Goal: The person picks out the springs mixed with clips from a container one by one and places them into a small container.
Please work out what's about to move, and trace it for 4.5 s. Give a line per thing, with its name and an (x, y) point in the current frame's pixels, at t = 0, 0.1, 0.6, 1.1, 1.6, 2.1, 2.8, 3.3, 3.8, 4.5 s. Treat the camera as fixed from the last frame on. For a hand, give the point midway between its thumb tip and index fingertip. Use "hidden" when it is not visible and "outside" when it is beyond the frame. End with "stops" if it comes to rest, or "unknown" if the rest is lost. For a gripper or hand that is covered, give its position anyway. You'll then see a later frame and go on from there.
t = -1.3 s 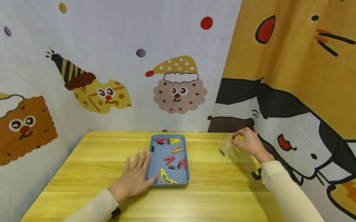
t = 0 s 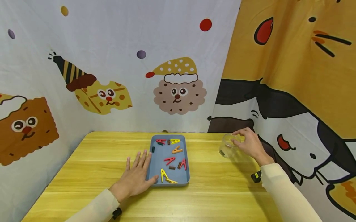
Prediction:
right hand: (234, 139) (234, 138) (229, 138) (220, 142) (211, 147) (203, 151) (193, 154) (189, 154) (184, 156) (179, 157)

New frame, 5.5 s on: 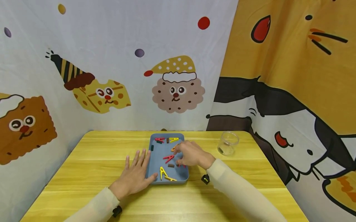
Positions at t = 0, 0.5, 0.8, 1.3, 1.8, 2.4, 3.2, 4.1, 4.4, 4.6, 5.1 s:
small brown spring: (178, 165) hidden hidden hidden hidden hidden (179, 159) (182, 156) (183, 156) (184, 155) (186, 155)
right hand: (175, 160) (176, 164) (176, 165) (177, 166) (177, 166) (177, 166) (178, 163) (180, 160) (181, 160) (182, 160) (185, 158)

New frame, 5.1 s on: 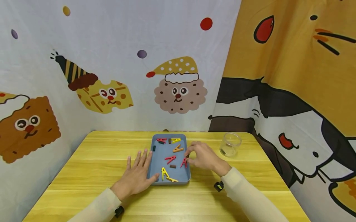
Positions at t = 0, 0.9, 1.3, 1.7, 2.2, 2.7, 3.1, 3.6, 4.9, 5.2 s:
small brown spring: (188, 156) (200, 153) (205, 149) (209, 146) (213, 144) (220, 140) (226, 137) (232, 136) stops
right hand: (187, 160) (200, 154) (205, 151) (208, 148) (213, 145) (220, 142) (226, 139) (232, 138) stops

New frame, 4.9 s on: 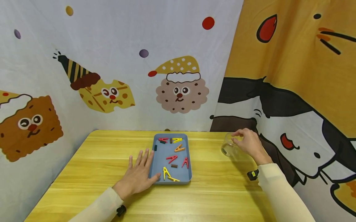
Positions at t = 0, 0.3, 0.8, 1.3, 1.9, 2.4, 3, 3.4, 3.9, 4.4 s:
right hand: (234, 138) (234, 138) (231, 138) (218, 143) (194, 155) (183, 158) (177, 160) (175, 162) (174, 166) (174, 168)

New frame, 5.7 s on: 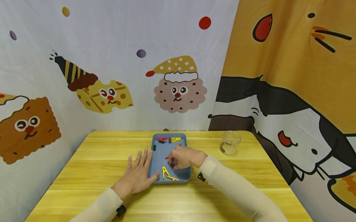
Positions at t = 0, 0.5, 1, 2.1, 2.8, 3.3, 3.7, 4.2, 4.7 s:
small brown spring: (173, 165) (172, 164) (174, 162) (180, 156) (182, 154) (186, 152) (191, 149) (197, 146) (203, 144)
right hand: (173, 168) (173, 167) (174, 164) (180, 158) (183, 157) (186, 154) (191, 151) (198, 148) (204, 146)

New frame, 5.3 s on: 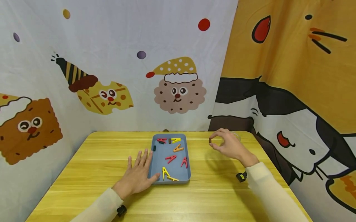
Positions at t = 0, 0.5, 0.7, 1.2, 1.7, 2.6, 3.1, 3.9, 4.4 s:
small brown spring: (210, 141) (216, 139) (218, 138) (224, 137) (227, 137) (229, 135) (229, 135) hidden hidden
right hand: (211, 143) (217, 141) (219, 140) (225, 139) (228, 138) (231, 137) stops

